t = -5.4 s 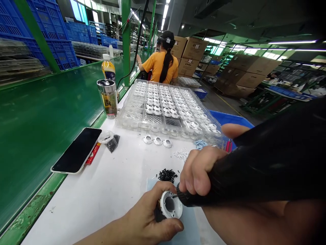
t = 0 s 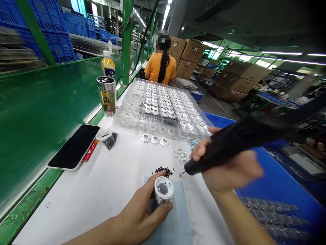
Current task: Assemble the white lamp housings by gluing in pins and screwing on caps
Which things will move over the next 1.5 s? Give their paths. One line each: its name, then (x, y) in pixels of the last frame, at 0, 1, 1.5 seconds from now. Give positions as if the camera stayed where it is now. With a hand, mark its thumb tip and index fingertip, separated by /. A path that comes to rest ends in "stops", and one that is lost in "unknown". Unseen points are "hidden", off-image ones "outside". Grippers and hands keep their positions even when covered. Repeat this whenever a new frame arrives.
black electric screwdriver: (234, 141) (241, 158) (246, 170)
white cylindrical lamp housing: (163, 190) (157, 197) (158, 202)
left hand: (167, 203)/(165, 170) (168, 203)/(159, 192) (162, 206)/(164, 200)

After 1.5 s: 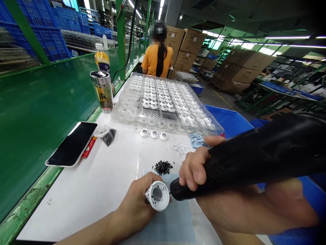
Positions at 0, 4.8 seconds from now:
black electric screwdriver: (247, 158) (261, 138)
white cylindrical lamp housing: (158, 195) (152, 176)
left hand: (162, 199)/(163, 193) (168, 190)/(158, 160)
right hand: (304, 174)/(208, 137) (324, 151)/(235, 112)

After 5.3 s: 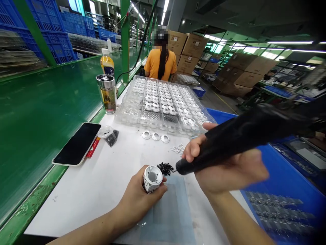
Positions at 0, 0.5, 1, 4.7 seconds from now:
black electric screwdriver: (232, 140) (240, 151) (257, 142) (156, 42)
white cylindrical lamp housing: (152, 179) (152, 180) (151, 170) hidden
left hand: (165, 186)/(163, 180) (167, 188)/(160, 184) (172, 193)/(164, 177) (172, 167)/(168, 171)
right hand: (254, 147)/(202, 125) (293, 160)/(211, 130) outside/(225, 123) (285, 162)/(281, 162)

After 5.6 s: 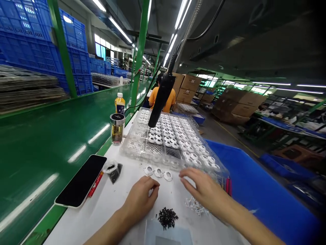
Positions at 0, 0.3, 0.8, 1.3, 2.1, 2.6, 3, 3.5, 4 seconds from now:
white ring cap: hidden (152, 139) (152, 140) (152, 139) (166, 146) (141, 193) (143, 192) (140, 192) hidden
white ring cap: hidden hidden hidden hidden (165, 141) (136, 186) (144, 179) (141, 179) (139, 166)
left hand: (156, 186)/(161, 188) (154, 184)/(158, 186) (151, 183)/(157, 181) (151, 182)/(156, 180) (141, 170)/(145, 169) (135, 165)/(139, 163) (139, 195)/(144, 178) (131, 170)/(136, 166) (133, 171)/(135, 168)
right hand: (182, 179)/(179, 178) (158, 141)/(159, 139) (151, 137)/(152, 136) (149, 138)/(151, 136) (167, 145)/(167, 142) (146, 190)/(138, 190) (155, 191)/(149, 185) (142, 196)/(141, 187) (140, 179)/(141, 175)

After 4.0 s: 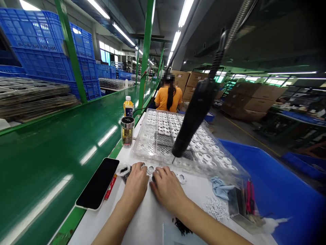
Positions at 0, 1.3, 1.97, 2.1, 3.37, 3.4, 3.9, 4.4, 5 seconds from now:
white ring cap: hidden hidden hidden (162, 130) (162, 131) (162, 131) (162, 130) (166, 150) (175, 199)
left hand: (145, 174)/(148, 171) (149, 182)/(151, 170) (160, 182)/(159, 172) (160, 183)/(159, 172) (160, 184)/(158, 171) (160, 184)/(158, 171) (160, 183)/(158, 171) (157, 185)/(158, 170) (158, 192)/(162, 178)
right hand: (153, 182)/(154, 178) (165, 181)/(160, 173) (172, 142)/(173, 140) (166, 133)/(168, 130) unknown

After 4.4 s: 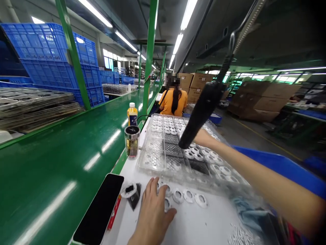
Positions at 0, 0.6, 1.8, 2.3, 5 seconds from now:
white ring cap: (175, 163) (194, 234) (199, 239) (199, 237) (196, 236)
white ring cap: hidden (180, 212) (189, 210) stops
white ring cap: hidden hidden (217, 236) (219, 244) (207, 227)
left hand: (168, 211)/(168, 190) (170, 222)/(174, 202) (189, 237)/(193, 231) (190, 239)/(193, 231) (168, 197)/(173, 198)
right hand: (183, 137)/(185, 136) (196, 231)/(187, 221) (211, 232)/(200, 223) outside/(206, 228) (189, 146)/(190, 144)

